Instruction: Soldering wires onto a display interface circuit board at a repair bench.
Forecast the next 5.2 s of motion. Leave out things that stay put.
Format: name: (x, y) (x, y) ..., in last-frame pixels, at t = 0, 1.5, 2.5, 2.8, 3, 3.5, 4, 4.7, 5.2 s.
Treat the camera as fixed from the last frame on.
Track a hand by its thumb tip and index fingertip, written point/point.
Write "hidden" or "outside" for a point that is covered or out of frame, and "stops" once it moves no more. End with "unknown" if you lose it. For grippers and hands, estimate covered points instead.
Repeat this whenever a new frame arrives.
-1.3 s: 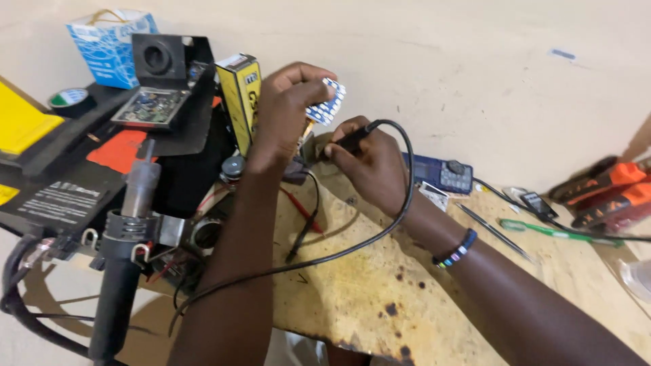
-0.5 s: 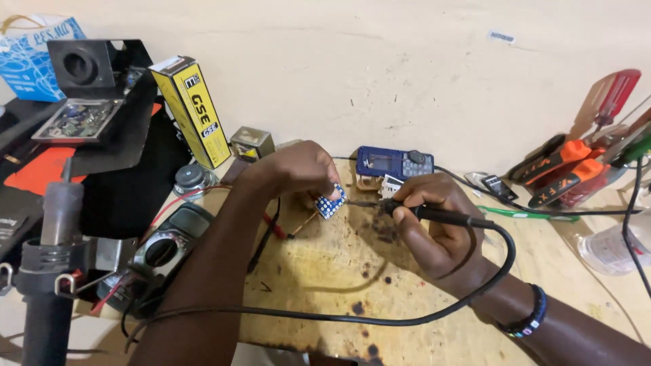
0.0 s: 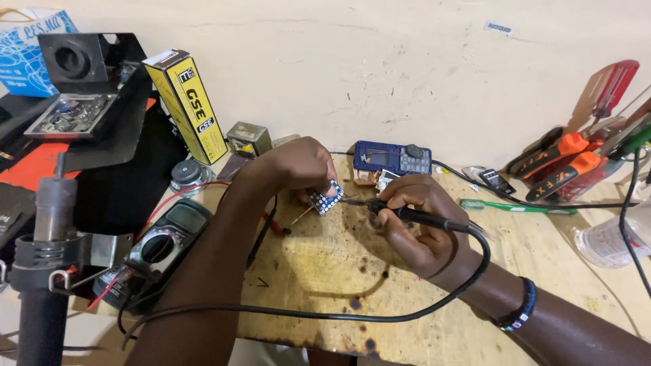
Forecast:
black corded soldering iron: (403, 212) (403, 214) (415, 193) (423, 175) (400, 179) (374, 189) (403, 182) (400, 189) (392, 191)
small blue circuit board: (325, 197) (326, 196) (335, 214) (336, 216) (337, 215) (341, 212) (350, 212) (363, 204) (360, 204)
left hand: (330, 191)/(331, 187) (330, 191)/(330, 188) (343, 199)/(348, 193) (342, 199)/(348, 198) (332, 192)/(336, 192) (333, 194)/(325, 197) (345, 211)/(344, 210) stops
right hand: (384, 206)/(391, 202) (384, 208)/(389, 207) (400, 187)/(406, 184) (407, 193)/(392, 176) (388, 201)/(374, 183) (354, 220)/(357, 179) (373, 202)/(369, 180) (377, 195)/(371, 176) (375, 202)/(366, 191)

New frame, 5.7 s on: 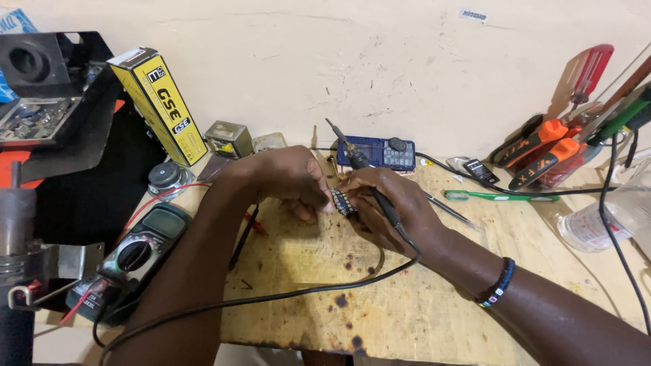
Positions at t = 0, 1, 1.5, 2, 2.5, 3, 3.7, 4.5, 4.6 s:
black corded soldering iron: (370, 183) (405, 155) (425, 138) (417, 138) (390, 120) (395, 130) stops
left hand: (331, 211)/(328, 206) (325, 203)/(320, 209) (325, 204)/(319, 207) (323, 199)/(320, 209) (320, 197)/(320, 208) (321, 199)/(318, 206) (326, 202)/(321, 208) stops
right hand: (356, 195)/(346, 174) (394, 155)/(379, 133) (404, 135)/(402, 129) (402, 139)/(409, 123) (372, 120)/(379, 110) (381, 133)/(386, 124) (378, 137)/(383, 128) stops

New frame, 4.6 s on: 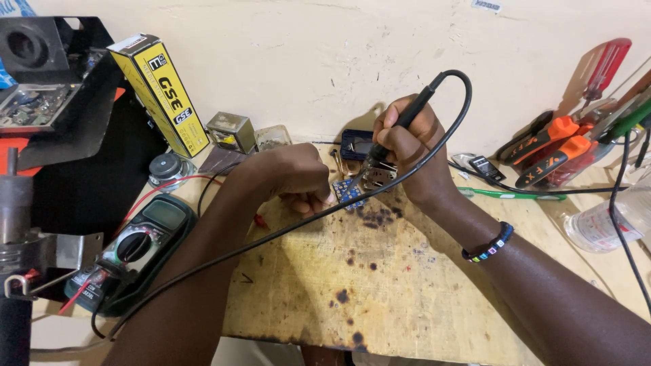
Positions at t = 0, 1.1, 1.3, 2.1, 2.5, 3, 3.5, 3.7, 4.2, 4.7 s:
black corded soldering iron: (397, 127) (400, 127) (403, 126) (409, 127) (412, 128) (407, 129) stops
right hand: (382, 134)/(386, 124) (384, 132)/(389, 122) (387, 131)/(394, 120) (392, 129)/(398, 119) (394, 130)/(401, 121) (390, 134)/(396, 126) stops

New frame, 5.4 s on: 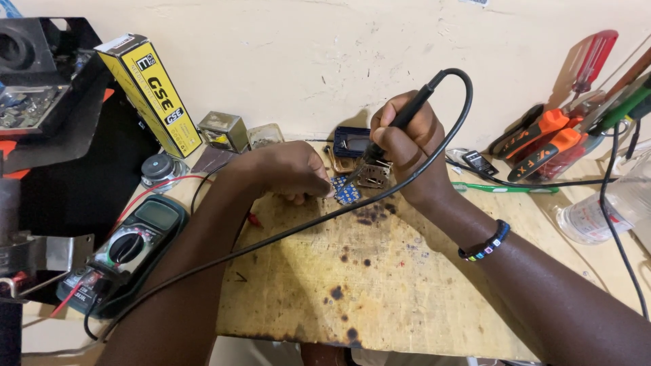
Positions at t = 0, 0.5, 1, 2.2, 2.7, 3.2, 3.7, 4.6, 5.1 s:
black corded soldering iron: (396, 125) (397, 125) (396, 126) (393, 128) (393, 128) (394, 128) (396, 126) (406, 121) (339, 23)
small blue circuit board: (345, 190) (345, 190) (346, 190) (345, 191) (345, 191) (345, 191) (346, 191) (347, 189) (328, 200)
left hand: (326, 191)/(321, 195) (325, 191)/(319, 195) (325, 192)/(320, 195) (322, 193)/(318, 196) (325, 192)/(319, 196) (327, 192)/(319, 197) (325, 192)/(319, 196) (327, 189)/(316, 196) (348, 148)/(325, 178)
right hand: (377, 130)/(381, 121) (377, 129)/(382, 120) (377, 129)/(382, 121) (376, 130)/(380, 123) (378, 129)/(381, 122) (377, 128)/(381, 123) (379, 128)/(382, 121) (382, 117)/(394, 110) (293, 5)/(304, 36)

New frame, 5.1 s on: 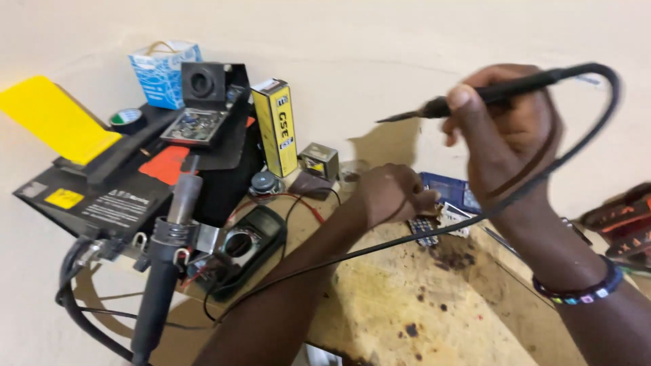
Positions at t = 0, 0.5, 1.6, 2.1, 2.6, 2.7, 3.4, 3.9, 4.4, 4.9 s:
black corded soldering iron: (478, 98) outside (182, 91) stops
small blue circuit board: (423, 231) (423, 231) (423, 231) (423, 231) (423, 231) (423, 231) (414, 238) (422, 220) (457, 189) (469, 167)
left hand: (442, 193)/(413, 216) (439, 182)/(427, 189) (407, 187)/(397, 190) (426, 190)/(410, 198) (425, 181)/(411, 192) (431, 167)/(412, 185) (424, 177)/(405, 194) (407, 140)/(398, 164) (442, 166)/(452, 172) (460, 158)/(461, 153)
right hand: (453, 86)/(450, 106) outside/(94, 6) (230, 92)/(209, 66) (410, 149)/(403, 140) (465, 180)/(457, 172) (447, 196)/(445, 186) (413, 262)/(405, 227) (416, 245)/(413, 200) (450, 206)/(450, 165) (473, 178)/(469, 174)

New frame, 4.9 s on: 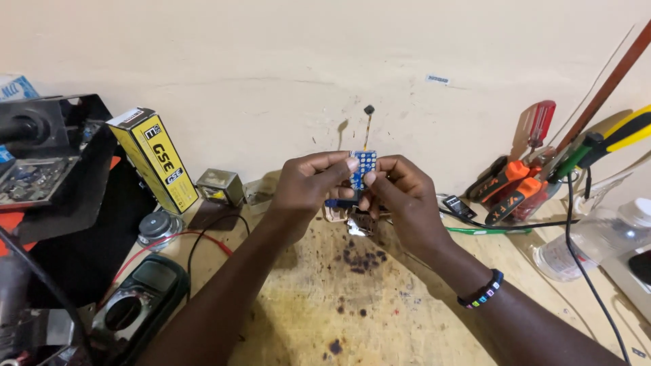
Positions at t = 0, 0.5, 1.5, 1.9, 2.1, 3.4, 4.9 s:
small blue circuit board: (363, 170) (375, 164) (377, 164) (368, 171) (369, 172) (365, 177) (351, 274)
left hand: (354, 162)/(357, 155) (357, 172)/(358, 159) (357, 175)/(360, 160) (351, 169)/(355, 157) (352, 168)/(356, 157) (345, 165)/(357, 162) (346, 256)/(348, 256)
right hand: (372, 178)/(368, 174) (381, 171)/(377, 171) (384, 171)/(377, 168) (377, 179)/(373, 176) (376, 180)/(372, 177) (372, 185)/(368, 181) (379, 190)/(384, 182)

